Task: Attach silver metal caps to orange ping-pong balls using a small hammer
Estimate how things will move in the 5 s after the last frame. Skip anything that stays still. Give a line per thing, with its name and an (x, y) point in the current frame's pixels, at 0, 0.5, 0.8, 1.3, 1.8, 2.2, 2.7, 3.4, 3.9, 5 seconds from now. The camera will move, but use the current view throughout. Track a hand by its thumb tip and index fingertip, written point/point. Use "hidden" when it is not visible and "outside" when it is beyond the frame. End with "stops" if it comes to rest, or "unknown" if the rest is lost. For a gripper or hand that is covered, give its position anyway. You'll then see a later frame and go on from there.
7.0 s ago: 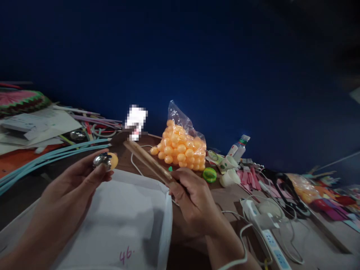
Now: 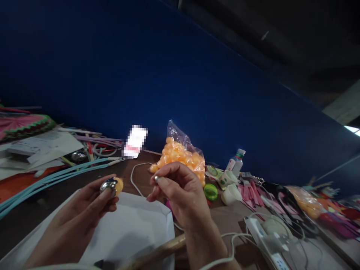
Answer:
small silver metal cap: (156, 178) (137, 184) (132, 186) (128, 186) (126, 187) (122, 189) (119, 189) stops
right hand: (158, 179)/(160, 176) (140, 185)/(139, 179) (133, 187)/(132, 181) (128, 185)/(126, 181) (128, 187)/(126, 183) (125, 189)/(124, 186) (123, 190)/(123, 188) (122, 190)/(123, 190) stops

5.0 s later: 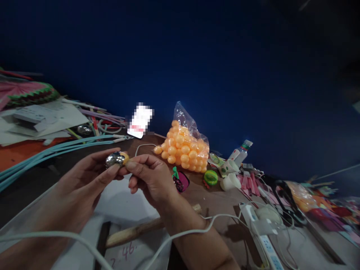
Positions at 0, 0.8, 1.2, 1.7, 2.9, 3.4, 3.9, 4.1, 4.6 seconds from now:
small hammer with wooden handle: (137, 230) (137, 230) (137, 230) (137, 230) (137, 230) (139, 231) (157, 179) (154, 182) (156, 178)
left hand: (122, 166)/(118, 151) (122, 170)/(119, 152) (124, 170)/(120, 152) (123, 171)/(121, 154) (127, 164)/(125, 155) (118, 160)/(118, 156) unknown
right hand: (128, 162)/(130, 165) (129, 164)/(131, 166) (128, 165)/(131, 167) (128, 166)/(133, 168) (122, 181)/(129, 178) (150, 240)/(150, 226) (168, 199)/(162, 192) (165, 198)/(159, 189) (165, 196)/(160, 188)

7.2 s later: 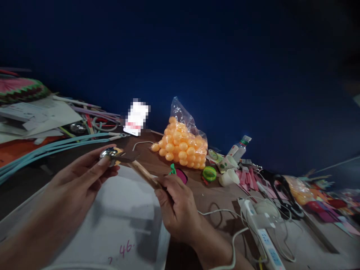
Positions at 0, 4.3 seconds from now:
small hammer with wooden handle: (148, 176) (143, 224)
right hand: (160, 193)/(153, 183) (178, 184)/(175, 185)

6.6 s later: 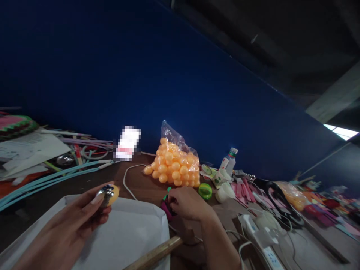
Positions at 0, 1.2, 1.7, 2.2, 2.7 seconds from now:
left hand: (104, 198)/(104, 189) (110, 195)/(110, 181) (112, 199)/(109, 181) stops
right hand: (174, 205)/(171, 206) (117, 192)/(124, 188) (117, 194)/(122, 189) (117, 194)/(122, 191) (117, 195)/(121, 193)

